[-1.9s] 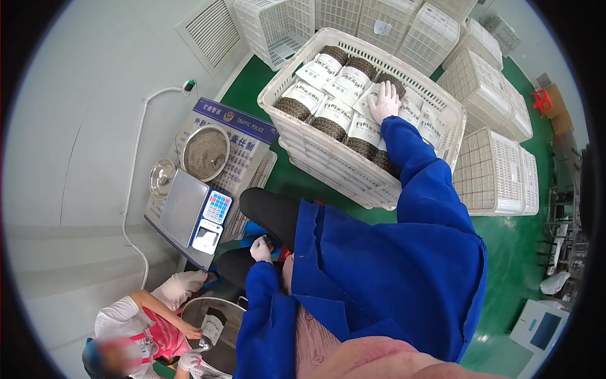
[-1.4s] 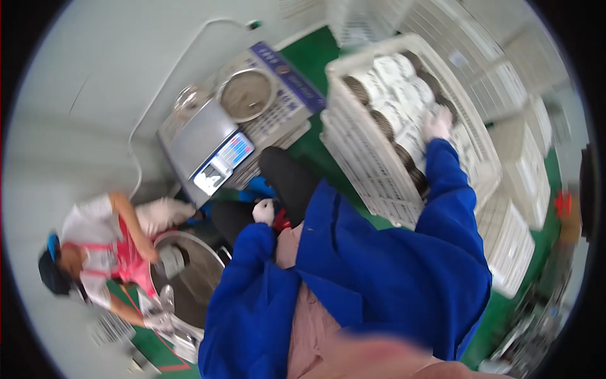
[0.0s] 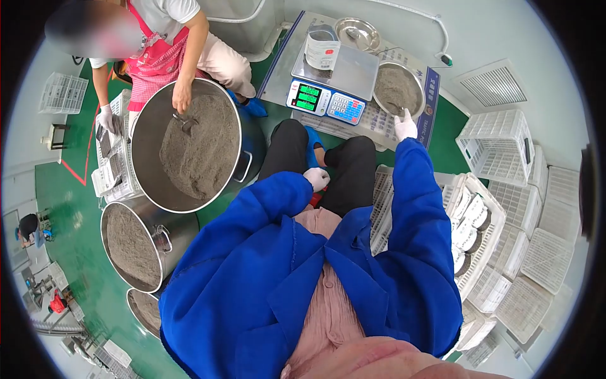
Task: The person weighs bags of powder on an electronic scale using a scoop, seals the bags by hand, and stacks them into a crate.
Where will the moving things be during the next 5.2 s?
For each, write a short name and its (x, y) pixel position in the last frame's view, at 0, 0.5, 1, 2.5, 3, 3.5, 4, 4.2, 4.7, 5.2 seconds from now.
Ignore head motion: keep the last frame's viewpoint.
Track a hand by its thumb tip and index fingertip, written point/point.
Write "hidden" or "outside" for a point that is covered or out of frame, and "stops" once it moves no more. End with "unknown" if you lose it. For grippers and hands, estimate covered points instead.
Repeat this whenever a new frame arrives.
small metal scoop: (397, 107) (395, 104) (402, 108) (371, 33) (391, 108) stops
white printed powder pouch: (322, 51) (322, 51) (322, 51) (322, 51) (322, 51) (325, 41) (383, 171) (390, 178) (396, 188) (395, 193)
left hand: (329, 179)/(328, 178) (330, 179)/(329, 179) (330, 180)/(328, 179) (328, 178)/(327, 178) (339, 128)/(334, 115) (347, 53)/(336, 53) (376, 167)/(381, 166) (382, 179)/(386, 176) (384, 190)/(392, 189) (382, 190)/(389, 179)
right hand: (396, 116)/(407, 108) (400, 106)/(400, 102) (410, 103)/(406, 105) (397, 23)/(387, 23) (397, 107)/(399, 107) (405, 121)/(410, 113) (443, 159)/(449, 150) (428, 193)/(424, 177) (416, 194)/(417, 186) (407, 199)/(409, 194)

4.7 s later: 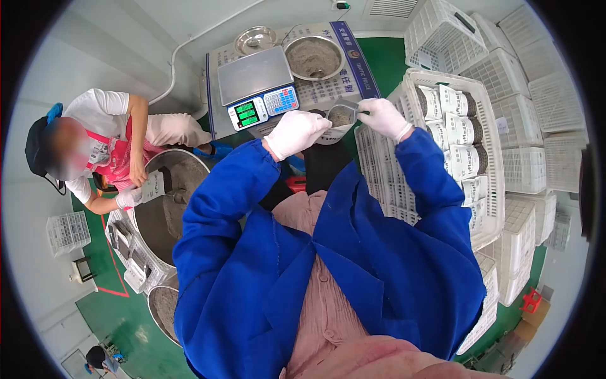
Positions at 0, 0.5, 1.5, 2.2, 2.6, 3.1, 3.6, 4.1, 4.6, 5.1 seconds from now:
white printed powder pouch: (336, 123) (337, 128) (349, 136) (479, 127) (475, 175) (479, 184) stops
left hand: (322, 131)/(328, 125) (324, 133)/(325, 121) (332, 133)/(335, 128) (284, 127)/(288, 129) (294, 154)/(297, 155) (296, 162)/(299, 163) stops
right hand: (361, 116)/(357, 110) (358, 126)/(356, 120) (366, 131)/(369, 128) (507, 129)/(499, 123) (471, 159)/(480, 155) (471, 178)/(485, 178) (474, 165)/(487, 165) (464, 147)/(479, 147) (452, 124)/(467, 119) (444, 107)/(454, 103)

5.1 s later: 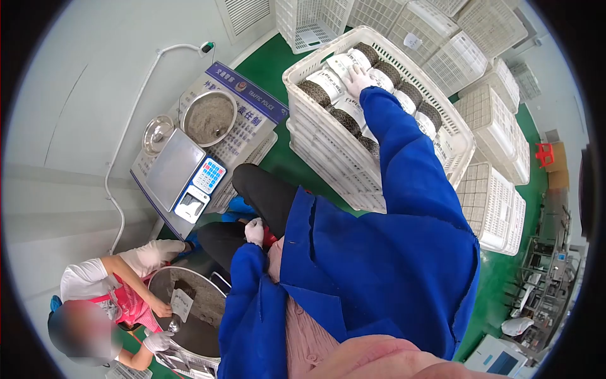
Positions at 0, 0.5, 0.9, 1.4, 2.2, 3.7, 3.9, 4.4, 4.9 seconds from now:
small metal scoop: (219, 131) (219, 131) (219, 131) (219, 131) (219, 131) (215, 134) (215, 131) (222, 123) (212, 108)
right hand: (342, 78)/(349, 65) (233, 202)/(228, 198) (241, 215)/(239, 222) (241, 215)/(239, 221) (238, 217)/(236, 223) (215, 133)/(214, 128) (213, 125)/(213, 123) (221, 113)/(220, 117) (223, 90)/(216, 100)

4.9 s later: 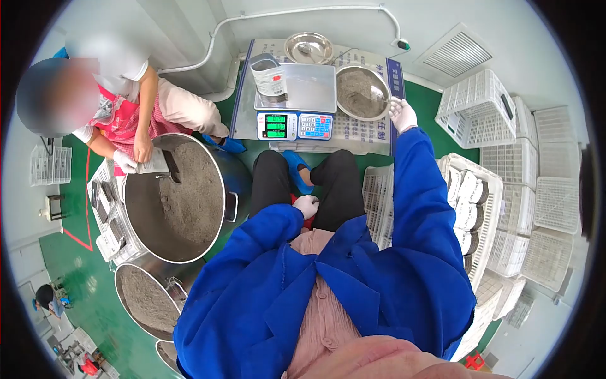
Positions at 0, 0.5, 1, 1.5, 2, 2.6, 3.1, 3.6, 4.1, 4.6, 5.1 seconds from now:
small metal scoop: (381, 97) (300, 42) (278, 54) (367, 106) (362, 116) stops
white printed powder pouch: (269, 78) (269, 78) (269, 78) (269, 78) (267, 70) (358, 157) (367, 204) (367, 201) (369, 216) (372, 209) (368, 225)
left hand: (318, 203)/(317, 200) (316, 202)/(316, 199) (316, 201)/(315, 199) (314, 195)/(315, 191) (289, 67)/(272, 64) (339, 168)/(337, 164) (361, 209)/(364, 205) (354, 207)/(362, 197) (374, 221)/(376, 217) (357, 209)/(360, 205) (375, 225)/(379, 222)
right hand: (402, 99)/(391, 97) (324, 23)/(312, 31) (291, 44)/(285, 40) (373, 93)/(374, 96) (372, 122)/(376, 111) (394, 208)/(382, 193) (394, 215)/(393, 207) (392, 213)/(392, 209) (382, 224)/(385, 222) (410, 223)/(410, 219) (379, 233)/(384, 230)

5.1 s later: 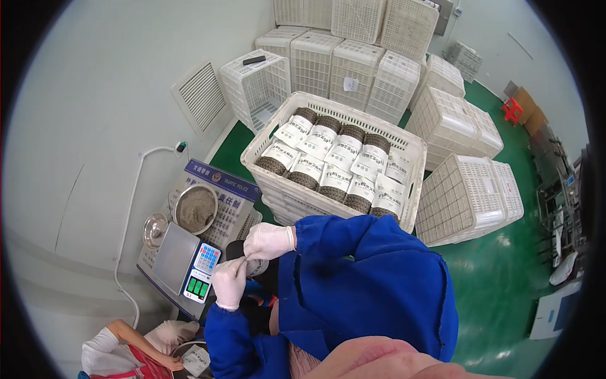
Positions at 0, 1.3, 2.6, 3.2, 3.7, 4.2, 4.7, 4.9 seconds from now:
white printed powder pouch: (254, 263) (394, 163) stops
left hand: (243, 263)/(242, 259) (246, 283)/(246, 281) (253, 279)/(256, 278) (253, 277)/(257, 276) (255, 281)/(259, 279) stops
right hand: (252, 261)/(255, 255) (378, 169)/(387, 155) (263, 188)/(253, 169) (276, 194)/(275, 173) (237, 283)/(236, 280) (247, 283)/(248, 285) stops

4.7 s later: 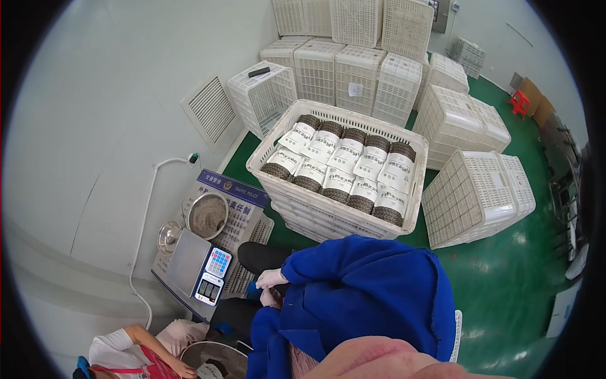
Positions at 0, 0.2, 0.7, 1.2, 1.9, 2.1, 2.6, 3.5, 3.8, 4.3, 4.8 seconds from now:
small metal scoop: (220, 226) (220, 226) (220, 226) (220, 226) (220, 226) (220, 226) (220, 226) (202, 215) (218, 218) (207, 208) (150, 247)
right hand: (255, 286)/(257, 289) (256, 287)/(258, 289) (255, 287)/(256, 288) (255, 286)/(257, 289) (258, 287)/(258, 289) (252, 263)/(246, 265) (230, 226)/(228, 214) (201, 208)/(202, 208) (215, 210)/(216, 212) (215, 192)/(212, 198) (149, 215)/(150, 225)

